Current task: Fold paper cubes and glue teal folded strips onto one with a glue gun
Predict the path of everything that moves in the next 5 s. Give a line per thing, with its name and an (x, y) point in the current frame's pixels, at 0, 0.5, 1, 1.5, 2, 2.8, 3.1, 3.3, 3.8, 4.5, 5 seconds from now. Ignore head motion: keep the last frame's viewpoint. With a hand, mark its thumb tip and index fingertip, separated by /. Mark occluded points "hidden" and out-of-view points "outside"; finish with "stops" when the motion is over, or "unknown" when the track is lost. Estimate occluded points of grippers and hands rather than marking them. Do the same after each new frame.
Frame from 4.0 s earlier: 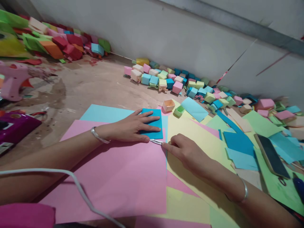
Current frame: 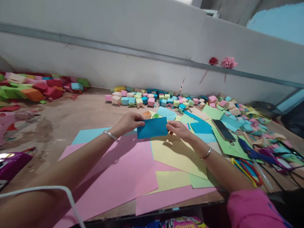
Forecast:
teal paper for folding a strip: (152, 128) (159, 129) (160, 130) (161, 133) (162, 134) (162, 136) (162, 133) (165, 120) (164, 131) (164, 138) (165, 138)
flat teal paper rectangle: hidden hidden hidden hidden hidden hidden hidden hidden (165, 139) (164, 147) (164, 147)
left hand: (147, 124)/(146, 125) (152, 121)/(151, 124) (152, 123)/(152, 125) (153, 125)/(153, 129) (154, 126)/(154, 129) (154, 130)/(153, 131) (155, 126)/(154, 128) (151, 121)/(153, 123) (158, 139)/(157, 138) (157, 141)/(155, 144) (158, 138)/(153, 143)
right hand: (165, 127)/(167, 132) (169, 127)/(174, 130) (174, 122)/(173, 122) (172, 128)/(170, 127) (173, 127)/(172, 130) (172, 130)/(171, 132) (173, 126)/(171, 130) (179, 122)/(176, 124) (179, 134)/(177, 139) (175, 140)/(175, 140) (175, 140)/(175, 142)

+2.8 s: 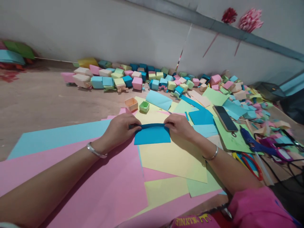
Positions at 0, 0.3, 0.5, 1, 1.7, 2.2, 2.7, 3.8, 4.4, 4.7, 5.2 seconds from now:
teal paper for folding a strip: (152, 133) (153, 129) (156, 115) (156, 127) (155, 136) stops
flat teal paper rectangle: hidden hidden hidden (156, 136) (155, 146) stops
left hand: (141, 126)/(140, 128) (141, 123)/(141, 125) (133, 119)/(137, 121) (147, 139)/(145, 137) (145, 142)/(143, 146) (147, 138)/(141, 144) (148, 143)/(148, 136) (145, 133)/(145, 135) (146, 134)/(144, 140) (146, 135)/(143, 141) (143, 135)/(151, 139)
right hand: (166, 124)/(165, 127) (167, 120)/(165, 124) (176, 118)/(171, 120) (175, 131)/(172, 137) (170, 139)/(169, 139) (170, 137)/(170, 140) (165, 141)/(163, 130) (169, 133)/(168, 137) stops

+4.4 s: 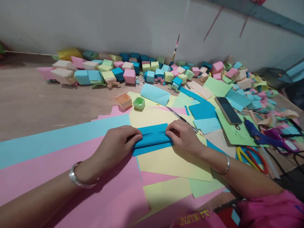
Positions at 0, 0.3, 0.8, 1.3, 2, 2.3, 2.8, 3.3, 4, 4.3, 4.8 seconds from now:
teal paper for folding a strip: (153, 136) (154, 135) (154, 135) (160, 134) (157, 134) (155, 134) (155, 135) (154, 135) (154, 135) (157, 129) (154, 134)
left hand: (141, 135)/(141, 140) (142, 135)/(140, 141) (139, 135)/(149, 139) (153, 135)/(147, 141) (148, 142)/(159, 138) (150, 143)/(161, 139) (153, 142)/(161, 136) (141, 146)/(128, 139) (145, 141)/(146, 133) (143, 129)/(146, 130) (138, 144)/(138, 147)
right hand: (168, 131)/(169, 135) (168, 132)/(169, 135) (168, 131)/(167, 134) (169, 130)/(167, 135) (169, 129)/(168, 134) (162, 148)/(162, 149) (173, 155)/(170, 154) (170, 156)/(169, 157) (168, 155)/(167, 156) (171, 132)/(166, 123) (171, 133)/(166, 132)

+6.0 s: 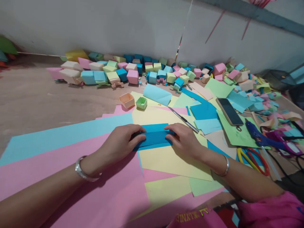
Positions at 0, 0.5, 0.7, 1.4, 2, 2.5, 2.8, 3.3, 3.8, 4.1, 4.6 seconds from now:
teal paper for folding a strip: (154, 136) (154, 130) (155, 129) (154, 126) (154, 131) (154, 128) stops
left hand: (145, 136)/(145, 136) (138, 131)/(141, 127) (139, 131)/(143, 124) (138, 128)/(137, 128) (142, 139)/(140, 145) (144, 133)/(140, 139) (144, 134)/(139, 139) stops
right hand: (167, 135)/(165, 131) (171, 129)/(170, 133) (172, 129)/(170, 133) (174, 127)/(170, 131) (170, 136)/(167, 141) (164, 131)/(170, 135) (165, 131)/(169, 134) (166, 131)/(170, 134) (166, 130)/(171, 132) (167, 131)/(170, 132) (170, 131)/(173, 131)

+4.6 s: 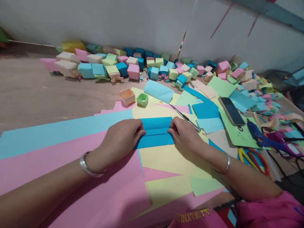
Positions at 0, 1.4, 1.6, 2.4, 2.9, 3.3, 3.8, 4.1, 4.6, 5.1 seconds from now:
teal paper for folding a strip: (156, 127) (156, 127) (155, 127) (155, 127) (154, 127) (155, 127) (159, 120) (152, 126) (151, 140) (157, 136)
left hand: (143, 130)/(137, 135) (143, 131)/(138, 136) (143, 131)/(138, 136) (151, 139)/(152, 135) (145, 151)/(134, 157) (144, 128)/(145, 114) (147, 123)/(141, 101) (153, 124)/(153, 133) (148, 130)/(152, 120) (145, 142)/(142, 149)
right hand: (171, 129)/(174, 130) (183, 140)/(181, 149) (176, 138)/(172, 141) (169, 143)/(166, 142) (169, 142)/(167, 142) (169, 140)/(166, 139) (172, 128)/(173, 134) (161, 149)/(165, 153) (170, 136)/(167, 140) (167, 139)/(171, 142)

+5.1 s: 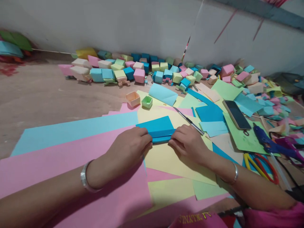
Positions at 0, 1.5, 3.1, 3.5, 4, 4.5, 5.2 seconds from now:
teal paper for folding a strip: (160, 137) (162, 135) (159, 137) (160, 136) (162, 140) (162, 139) (162, 154)
left hand: (149, 143)/(146, 150) (146, 143)/(150, 149) (132, 145)/(132, 156) (148, 136)/(150, 132) (147, 147)/(149, 153) (147, 145)/(151, 148) (149, 158)/(150, 164)
right hand: (170, 140)/(174, 144) (170, 136)/(178, 139) (173, 149)/(173, 153) (172, 148)/(172, 152) (176, 140)/(176, 147) (174, 142)/(173, 145) (167, 155)/(172, 160)

